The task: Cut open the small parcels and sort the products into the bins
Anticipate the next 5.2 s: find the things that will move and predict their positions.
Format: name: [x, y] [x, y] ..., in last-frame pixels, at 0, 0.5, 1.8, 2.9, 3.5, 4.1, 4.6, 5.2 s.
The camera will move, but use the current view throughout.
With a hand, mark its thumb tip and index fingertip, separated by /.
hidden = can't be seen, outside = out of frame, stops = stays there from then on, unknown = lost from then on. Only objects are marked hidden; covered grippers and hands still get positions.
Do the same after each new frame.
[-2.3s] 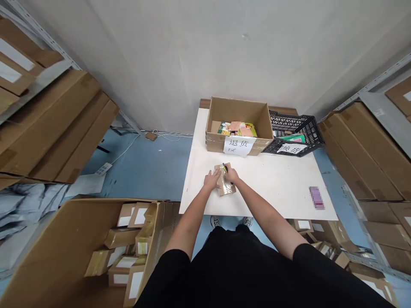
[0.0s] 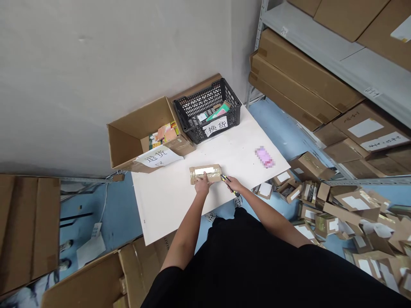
small taped cardboard parcel: [205, 175] [207, 176] [214, 174] [214, 176] [217, 175] [206, 179] [199, 182] [197, 185]
black and yellow utility knife: [230, 185] [229, 176] [228, 167] [238, 179] [238, 174] [234, 172] stops
left hand: [213, 180]/[203, 172] [216, 182]/[205, 175] [207, 183]/[216, 172] [223, 183]/[217, 175] [213, 179]/[210, 168] [205, 181]/[197, 182] [190, 185]/[191, 184] [198, 194]/[201, 193]
right hand: [224, 180]/[226, 182] [224, 171]/[225, 174] [219, 169]/[226, 166] [228, 174]/[233, 178] [239, 170]/[240, 169] [209, 178]/[215, 167] [201, 184]/[207, 166] [214, 180]/[216, 173]

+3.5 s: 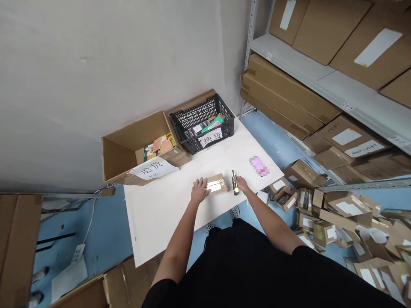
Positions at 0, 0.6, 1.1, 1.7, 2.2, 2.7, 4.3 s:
small taped cardboard parcel: [214, 185] [203, 190] [198, 192] [198, 193] [192, 195] [179, 208] [170, 207]
green and white product box: hidden hidden hidden [204, 189] [204, 189] [189, 203] [180, 189]
left hand: [209, 189]/[206, 178] [201, 192]/[193, 193] [186, 196]/[187, 195] [194, 205]/[197, 205] [189, 215]/[193, 216] [179, 228]/[184, 227] [169, 227]/[173, 226]
right hand: [235, 179]/[236, 178] [205, 188]/[212, 177] [197, 195]/[203, 176] [211, 190]/[213, 183] [195, 193]/[188, 186] [176, 200]/[170, 195] [177, 195]/[170, 186]

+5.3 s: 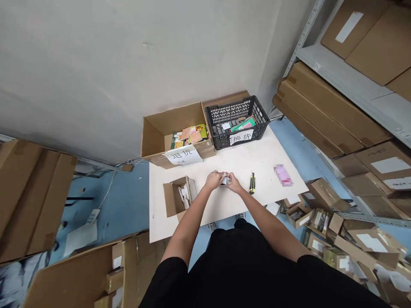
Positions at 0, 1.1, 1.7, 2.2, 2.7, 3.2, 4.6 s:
light green cylindrical container: hidden [221, 173] [205, 161] [200, 161] [199, 160] [211, 160] hidden
left hand: [223, 178]/[224, 174] [223, 187]/[218, 175] [213, 162]/[203, 142] [200, 161]/[185, 128] [203, 155]/[188, 127] [212, 156]/[209, 135] [216, 183]/[217, 174]
right hand: [225, 185]/[226, 178] [218, 176]/[221, 169] [207, 155]/[212, 146] [192, 182]/[215, 149] [196, 181]/[220, 148] [211, 176]/[224, 145] [222, 185]/[222, 180]

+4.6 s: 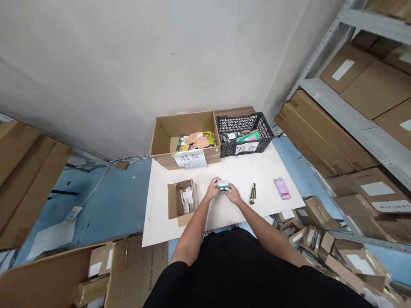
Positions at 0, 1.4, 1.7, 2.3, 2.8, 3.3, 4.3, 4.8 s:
small taped cardboard parcel: [183, 200] [183, 200] [183, 200] [184, 200] [191, 201] [214, 182] [334, 230] hidden
green and white product box: [223, 187] [226, 155] [226, 130] [237, 134] stops
left hand: [220, 189]/[222, 180] [230, 152]/[226, 144] [231, 121]/[225, 112] [189, 188]/[191, 180] [186, 224]/[186, 213] [208, 200]/[210, 198] [337, 227]/[349, 220] [240, 202]/[235, 188]
right hand: [226, 191]/[226, 187] [234, 151]/[235, 145] [236, 124]/[237, 116] [210, 174]/[206, 164] [195, 218]/[191, 209] [223, 199]/[219, 198] [354, 250]/[361, 244] [264, 199]/[266, 185]

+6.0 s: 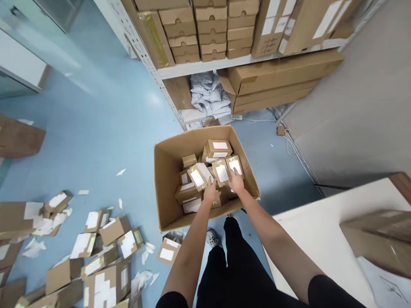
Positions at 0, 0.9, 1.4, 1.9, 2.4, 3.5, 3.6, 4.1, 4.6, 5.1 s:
small cardboard parcel with white label: [222, 173] [216, 163] [278, 201] outside outside outside outside outside outside outside
left hand: [221, 193]/[216, 178] [216, 179]/[215, 165] [258, 213]/[269, 200] outside outside/[342, 301] outside outside outside outside outside
right hand: [230, 181]/[229, 168] [220, 176]/[217, 166] [270, 216]/[271, 200] outside outside outside outside outside outside outside

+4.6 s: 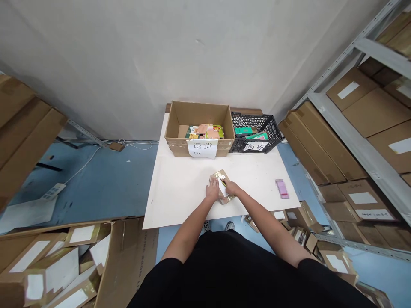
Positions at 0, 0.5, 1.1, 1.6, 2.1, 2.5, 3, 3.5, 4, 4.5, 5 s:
black and yellow utility knife: [225, 183] [249, 217] [252, 180] [256, 191] [257, 191] [257, 191] [261, 194] [251, 194] [257, 175] [269, 177] [268, 193]
small cardboard parcel with white label: [223, 187] [226, 186] [233, 185] [232, 185] [232, 185] [232, 185] [231, 185] [236, 184] [245, 186] stops
left hand: [224, 199]/[220, 179] [226, 198]/[222, 179] [242, 195]/[232, 186] [236, 193]/[236, 183] [236, 193]/[236, 182] unknown
right hand: [227, 191]/[222, 180] [245, 214]/[239, 206] [243, 184]/[253, 178] [250, 185]/[251, 187] [250, 185]/[252, 191] [250, 185]/[252, 190] [251, 189]/[257, 194] [244, 187]/[247, 191] [248, 176]/[252, 178] [265, 176]/[265, 178] [262, 185]/[263, 193]

